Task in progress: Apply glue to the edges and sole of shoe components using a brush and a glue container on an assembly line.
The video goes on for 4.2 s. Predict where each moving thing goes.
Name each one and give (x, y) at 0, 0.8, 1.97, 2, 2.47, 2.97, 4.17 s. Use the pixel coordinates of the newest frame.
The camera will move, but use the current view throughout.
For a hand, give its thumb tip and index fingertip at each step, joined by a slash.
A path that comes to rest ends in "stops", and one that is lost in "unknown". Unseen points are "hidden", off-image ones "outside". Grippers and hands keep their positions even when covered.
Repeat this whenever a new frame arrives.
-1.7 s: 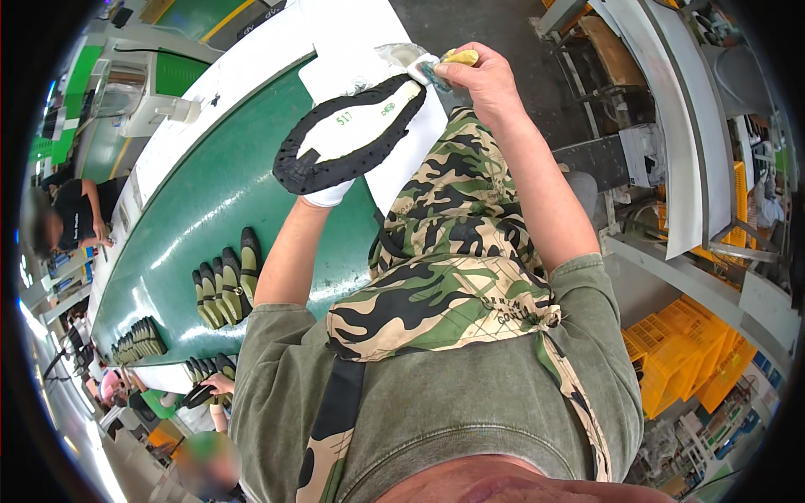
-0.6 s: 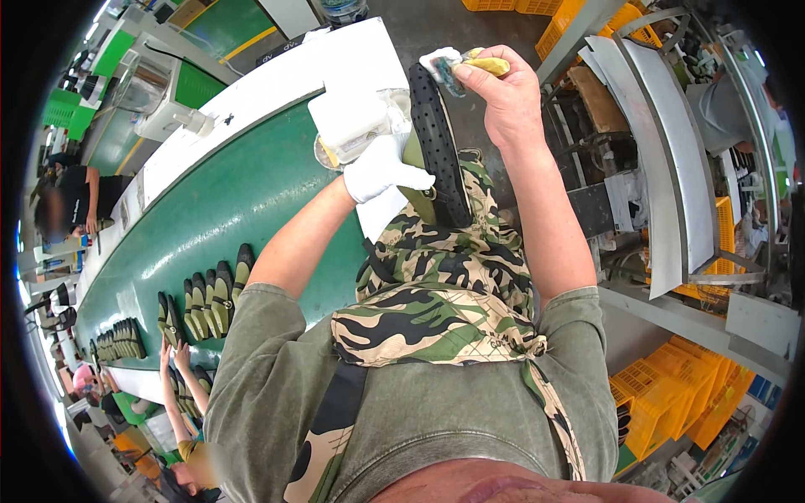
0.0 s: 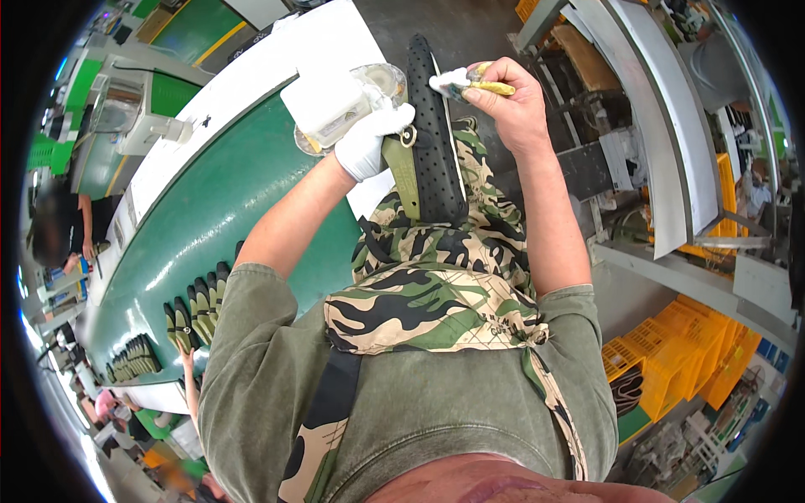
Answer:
yellow-handled glue brush: (473, 84) (508, 149) (572, 148) (572, 148) (562, 147) (562, 145) (395, 78)
green and black strap shoe: (428, 136) (440, 127) (531, 63) (540, 54) (680, 61) hidden (663, 40)
green and black strap shoe: (244, 279) (244, 279) (244, 279) (244, 279) (244, 279) (244, 279) (269, 277)
left hand: (412, 109)/(429, 107) (428, 92)/(440, 89) (553, 34)/(552, 44) (560, 27)/(557, 35) (692, 20)/(692, 34) (621, 46)/(626, 24) (279, 278)/(259, 282)
right hand: (465, 94)/(483, 87) (505, 161)/(520, 152) (566, 152)/(572, 154) (567, 151)/(572, 154) (562, 145)/(562, 148) (561, 145)/(564, 146) (401, 77)/(398, 76)

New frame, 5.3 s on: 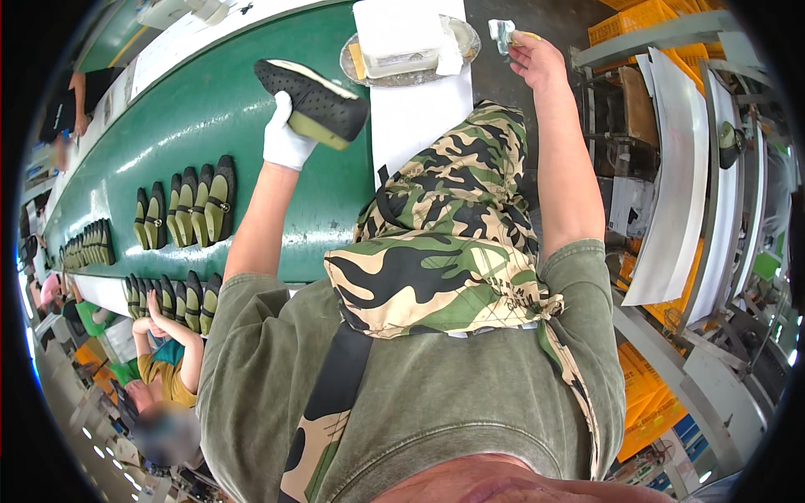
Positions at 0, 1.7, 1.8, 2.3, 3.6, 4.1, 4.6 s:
yellow-handled glue brush: (513, 36) (681, 115) (669, 124) (622, 170) (596, 174) (598, 169) (592, 174)
green and black strap shoe: (314, 103) (598, 149) (593, 155) (590, 144) (752, 218) (760, 276) hidden
left hand: (284, 92)/(311, 79) (587, 154)/(593, 138) (589, 149)/(590, 142) (597, 114)/(588, 118) (749, 139)/(735, 125) (779, 222)/(772, 216) (646, 99)/(671, 80)
right hand: (515, 35)/(518, 36) (678, 115)/(686, 115) (667, 127)/(674, 128) (617, 176)/(625, 175) (592, 174)/(595, 179) (596, 169)/(598, 172) (594, 171)/(596, 171)

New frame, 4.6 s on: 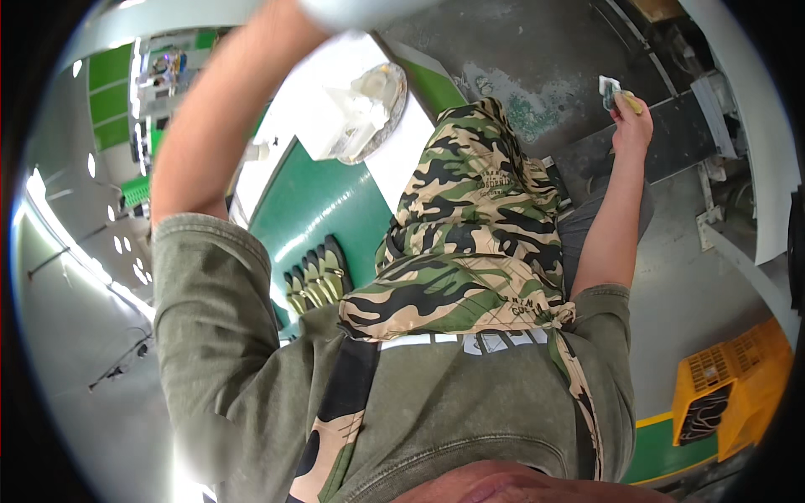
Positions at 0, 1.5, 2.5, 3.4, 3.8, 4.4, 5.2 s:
yellow-handled glue brush: (619, 97) (392, 72) (379, 64) (320, 101) (318, 50) (411, 78) (462, 144)
green and black strap shoe: (336, 267) (374, 256) (299, 165) (340, 135) (367, 146) (397, 160) (403, 153)
left hand: outside (371, 276)/(354, 263) (340, 160)/(315, 136) (391, 131)/(375, 96) (377, 171)/(398, 125) (387, 147)/(421, 135) (393, 86)/(431, 82)
right hand: (616, 92)/(622, 91) (399, 69)/(397, 71) (378, 65)/(385, 56) (312, 107)/(326, 88) (316, 59)/(325, 40) (410, 92)/(429, 79) (458, 159)/(481, 148)

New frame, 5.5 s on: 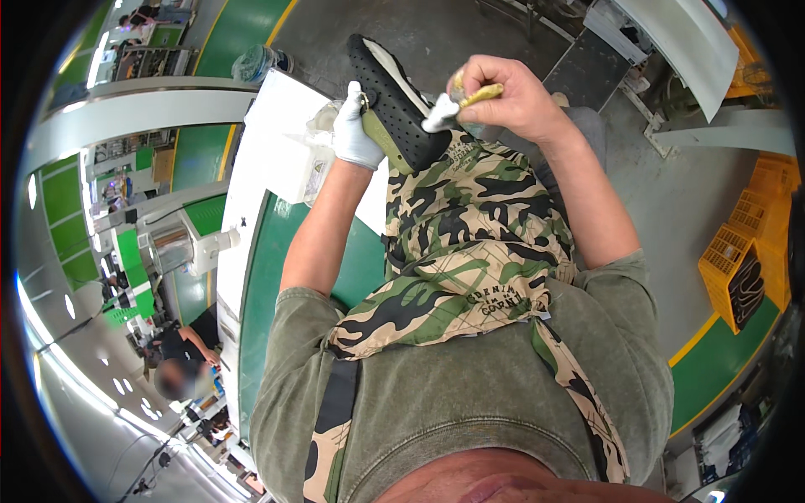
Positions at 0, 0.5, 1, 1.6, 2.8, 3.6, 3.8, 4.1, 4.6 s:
yellow-handled glue brush: (462, 103) (517, 58) (516, 83) (496, 81) (512, 73) (497, 52) (442, 53) (372, 103) (354, 123)
green and black strap shoe: (398, 106) (348, 77) (355, 53) hidden hidden hidden hidden hidden hidden
green and black strap shoe: (342, 319) (342, 319) (342, 319) (342, 319) (342, 319) (363, 305) (364, 304) (330, 246) (305, 195)
left hand: (353, 82)/(388, 73) (340, 59)/(379, 45) (353, 39)/(394, 19) unknown
right hand: (460, 118)/(475, 102) (514, 63)/(523, 58) (513, 82)/(521, 81) (494, 83)/(500, 81) (511, 71)/(515, 72) (498, 46)/(500, 46) (444, 49)/(446, 48) (367, 102)/(374, 98) (350, 127)/(357, 121)

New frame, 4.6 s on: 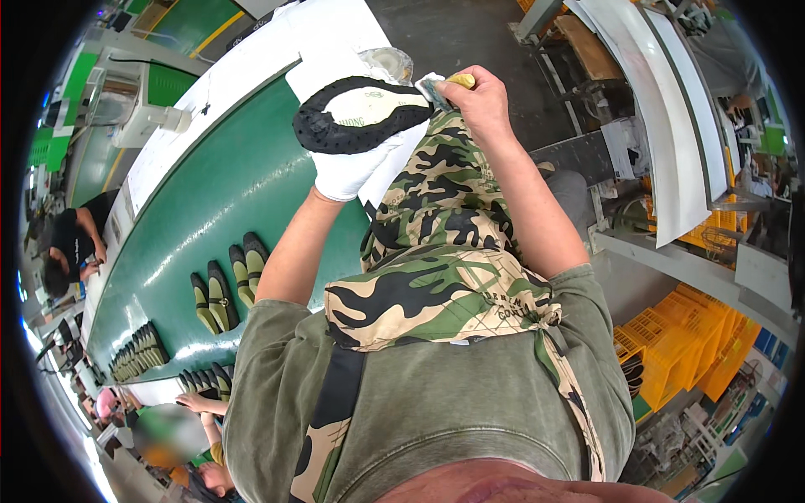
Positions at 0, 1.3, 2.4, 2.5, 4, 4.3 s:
yellow-handled glue brush: (445, 86) (453, 11) (519, 143) (533, 170) (544, 139) (554, 159)
green and black strap shoe: (362, 114) (417, 119) (491, 127) (500, 130) hidden hidden
left hand: (402, 134)/(373, 90) (424, 144)/(434, 110) (453, 109)/(471, 101) (460, 108)/(477, 102) unknown
right hand: (438, 86)/(448, 86) (447, 22)/(471, 17) (516, 150)/(535, 145) (528, 177)/(544, 168) (542, 137)/(544, 140) (554, 161)/(555, 165)

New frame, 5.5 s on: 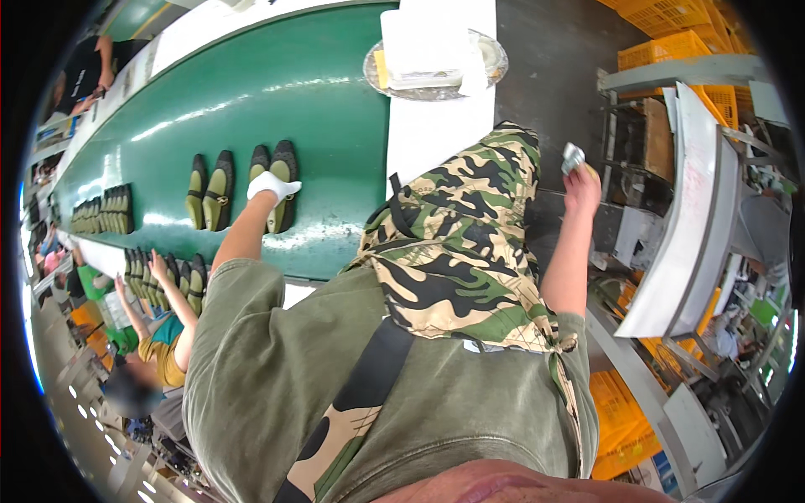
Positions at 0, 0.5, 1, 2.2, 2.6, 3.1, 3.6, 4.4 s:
yellow-handled glue brush: (576, 161) (505, 57) (493, 57) (501, 58) (490, 65) (459, 47) outside (528, 149)
green and black strap shoe: (283, 185) (320, 188) (313, 195) (380, 90) (394, 108) (408, 97) (403, 134) (511, 117)
left hand: (299, 186)/(273, 188) (322, 210)/(301, 189) (325, 202)/(303, 201) (404, 109)/(394, 50) (420, 110)/(409, 61) (444, 118)/(436, 58) (405, 130)/(439, 98) (421, 25)/(456, 32)
right hand: (580, 162)/(582, 162) (507, 59)/(511, 57) (503, 61)/(499, 57) (494, 60)/(506, 53) (483, 63)/(493, 55) (449, 47)/(464, 35) outside (521, 162)/(538, 154)

